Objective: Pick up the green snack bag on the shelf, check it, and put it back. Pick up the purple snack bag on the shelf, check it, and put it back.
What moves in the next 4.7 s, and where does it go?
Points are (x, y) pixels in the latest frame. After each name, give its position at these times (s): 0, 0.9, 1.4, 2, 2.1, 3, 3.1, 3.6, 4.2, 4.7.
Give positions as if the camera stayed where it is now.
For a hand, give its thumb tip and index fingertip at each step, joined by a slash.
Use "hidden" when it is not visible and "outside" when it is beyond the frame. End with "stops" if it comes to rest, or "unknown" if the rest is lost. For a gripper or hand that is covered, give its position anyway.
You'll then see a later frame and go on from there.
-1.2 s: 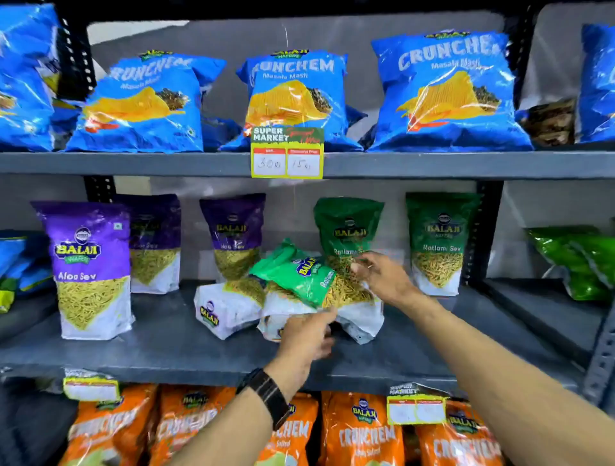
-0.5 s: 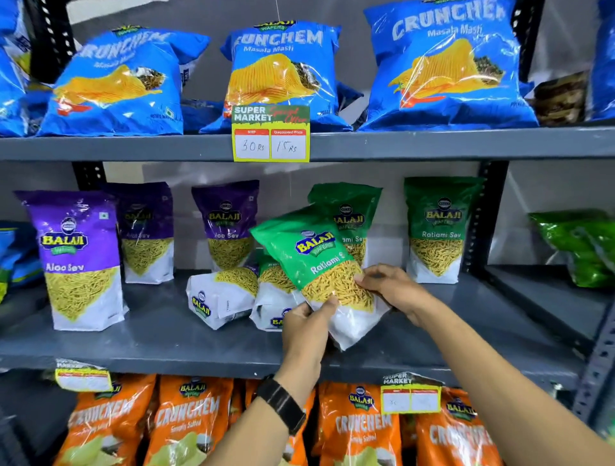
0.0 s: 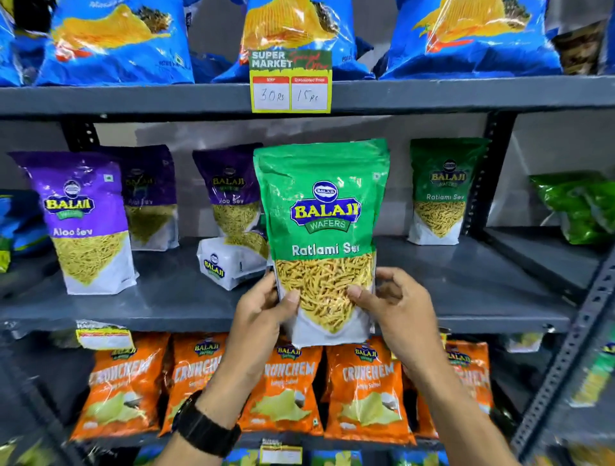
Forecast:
green Ratlami Sev snack bag: (323, 243) (406, 216) (452, 216) stops
green Ratlami Sev snack bag: (293, 252) (293, 252) (293, 252) (293, 252) (298, 250) (276, 243) (273, 245) (273, 254) (343, 212) (325, 217)
left hand: (298, 293)/(306, 270) (388, 264)/(382, 240) (434, 257)/(425, 236) (284, 245)/(277, 241) (279, 247)/(275, 256) (268, 308)/(256, 281) (264, 320)/(248, 287) (260, 351)/(242, 307) (333, 276)/(316, 249) (277, 231)/(266, 216)
right hand: (350, 290)/(362, 278) (424, 255)/(427, 239) (462, 256)/(468, 242) (354, 252)/(361, 251) (333, 243)/(337, 253) (302, 299)/(308, 280) (302, 310)/(312, 286) (305, 335)/(318, 303) (357, 268)/(369, 251) (355, 271)/(357, 262)

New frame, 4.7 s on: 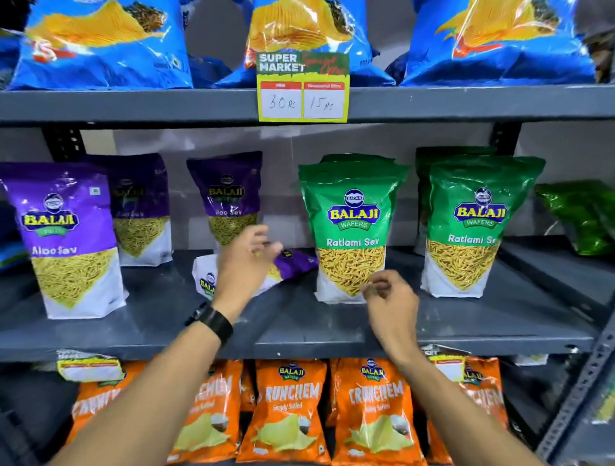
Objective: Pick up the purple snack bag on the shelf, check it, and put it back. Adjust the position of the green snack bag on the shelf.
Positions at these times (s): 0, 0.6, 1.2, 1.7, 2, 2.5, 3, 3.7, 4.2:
purple Aloo Sev snack bag: (269, 271) (245, 275) (207, 284) (206, 283) (225, 251) (230, 243) (234, 231) (201, 243) (201, 243)
left hand: (281, 247)/(268, 230) (223, 261)/(217, 271) (164, 349)/(167, 328) (151, 398)/(146, 351) (199, 329)/(191, 304) (209, 298)/(205, 279) (220, 282)/(206, 256) (165, 298)/(161, 274) (343, 285)/(326, 266)
right hand: (365, 289)/(367, 280) (247, 283)/(247, 285) (239, 356)/(232, 317) (252, 383)/(244, 327) (260, 326)/(251, 284) (249, 309)/(255, 269) (254, 296)/(262, 249) (256, 297)/(264, 264) (371, 294)/(388, 263)

